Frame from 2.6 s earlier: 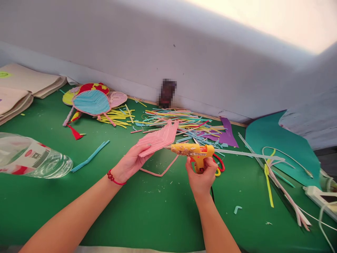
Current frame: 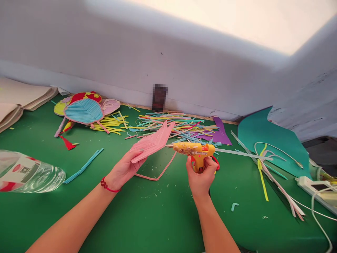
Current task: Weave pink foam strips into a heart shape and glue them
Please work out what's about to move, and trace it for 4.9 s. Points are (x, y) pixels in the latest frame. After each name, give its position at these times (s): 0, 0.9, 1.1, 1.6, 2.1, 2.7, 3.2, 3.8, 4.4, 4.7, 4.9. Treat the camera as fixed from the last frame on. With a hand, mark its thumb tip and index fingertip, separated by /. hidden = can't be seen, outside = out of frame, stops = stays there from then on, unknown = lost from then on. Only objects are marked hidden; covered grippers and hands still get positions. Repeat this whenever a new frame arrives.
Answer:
yellow hot glue gun: (197, 151) (198, 149) (199, 149) (199, 147) (199, 146) (200, 145) (201, 144) (202, 143) (203, 143) (212, 141) (218, 149)
right hand: (188, 159)/(202, 159) (189, 157)/(201, 156) (190, 157)/(202, 156) (190, 155)/(201, 154) (191, 155)/(202, 154) (193, 153)/(202, 152) (194, 152)/(203, 152) (195, 152)/(204, 151) (196, 151)/(204, 151) (203, 149)/(214, 149) (209, 152)/(217, 153)

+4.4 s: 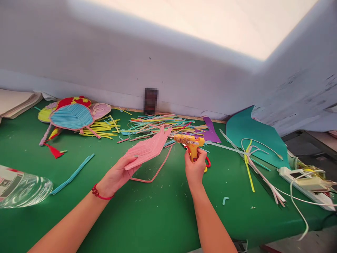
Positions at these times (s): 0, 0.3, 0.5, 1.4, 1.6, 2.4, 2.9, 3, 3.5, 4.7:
pink woven heart piece: (149, 148) (149, 148) (151, 149) (152, 153) (151, 156) (150, 163) stops
yellow hot glue gun: (192, 143) (201, 140) (208, 147) (203, 153) stops
V-shaped pink strip: (151, 181) (151, 181) (151, 181) (157, 189) (160, 194) (148, 190) (153, 183) (153, 182) stops
left hand: (137, 156)/(139, 151) (138, 156)/(141, 151) (138, 157)/(143, 149) (138, 157)/(143, 148) (141, 160)/(145, 150) (134, 155)/(136, 154) (136, 169)/(137, 170) (135, 174)/(136, 174) (134, 176)/(133, 175) (143, 178)/(144, 178)
right hand: (187, 151)/(194, 150) (194, 148)/(204, 148) (200, 151)/(208, 152) (166, 183)/(164, 186) (168, 189)/(167, 192) (157, 182)/(156, 188) (161, 175)/(160, 181) (161, 174)/(161, 181) (161, 172)/(160, 177) (165, 168)/(164, 170)

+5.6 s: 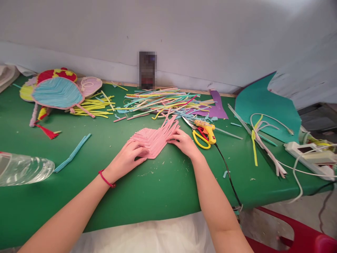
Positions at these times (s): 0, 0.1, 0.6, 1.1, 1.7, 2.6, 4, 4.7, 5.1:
left hand: (147, 157)/(149, 153) (146, 157)/(150, 153) (132, 147)/(134, 146) (128, 151)/(126, 151) (127, 151)/(126, 151) (127, 151)/(128, 151) (129, 148)/(129, 149) (145, 155)/(146, 156) (145, 155)/(145, 156)
right hand: (168, 141)/(166, 141) (168, 141)/(166, 141) (171, 139)/(169, 139) (145, 158)/(142, 159) (141, 161)/(136, 160) (142, 160)/(136, 159) (163, 142)/(159, 142) (156, 156)/(159, 158) (154, 156)/(158, 158)

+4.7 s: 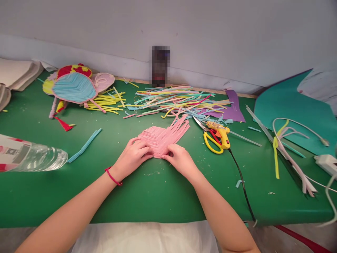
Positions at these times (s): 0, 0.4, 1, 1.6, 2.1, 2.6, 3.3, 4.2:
left hand: (152, 154)/(153, 155) (152, 154)/(152, 155) (134, 138)/(136, 139) (138, 139)/(139, 136) (148, 138)/(141, 133) (134, 141)/(134, 138) (134, 152)/(135, 150) (129, 144)/(137, 145)
right hand: (163, 156)/(167, 158) (161, 156)/(166, 159) (171, 146)/(172, 148) (189, 139)/(184, 135) (192, 135)/(187, 134) stops

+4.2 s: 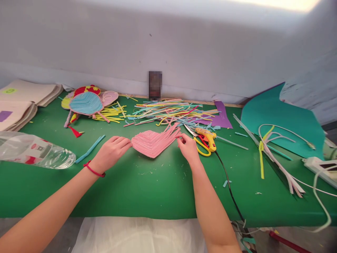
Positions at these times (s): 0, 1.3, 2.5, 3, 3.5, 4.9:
pink woven heart piece: (154, 142) (157, 145) (157, 144) (157, 140) (157, 138) (175, 124)
left hand: (126, 146)/(134, 147) (149, 139)/(148, 138) (142, 133)/(144, 131) unknown
right hand: (179, 140)/(175, 139) (176, 137)/(179, 135) (171, 136)/(171, 134) (173, 135)/(174, 131) (175, 134)/(177, 129) (191, 128)/(192, 125)

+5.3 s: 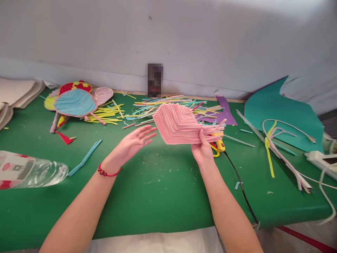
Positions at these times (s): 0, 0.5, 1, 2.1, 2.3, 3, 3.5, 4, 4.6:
pink woven heart piece: (181, 125) (163, 136) (155, 133) (158, 133) (157, 133) (158, 135) (159, 135) (153, 131) (142, 123)
left hand: (146, 140)/(151, 126) (161, 142)/(164, 135) (155, 137)/(155, 131) (157, 139)/(157, 132) (157, 139)/(157, 132) (158, 139)/(159, 133) (159, 140)/(158, 133) (152, 136)/(152, 129) (141, 130)/(141, 122)
right hand: (200, 129)/(200, 125) (184, 134)/(183, 130) (177, 138)/(176, 137) (176, 139)/(177, 140) (176, 138)/(177, 141) (171, 143)/(174, 146) (172, 145)/(175, 146) (185, 133)/(183, 140) (193, 132)/(182, 134)

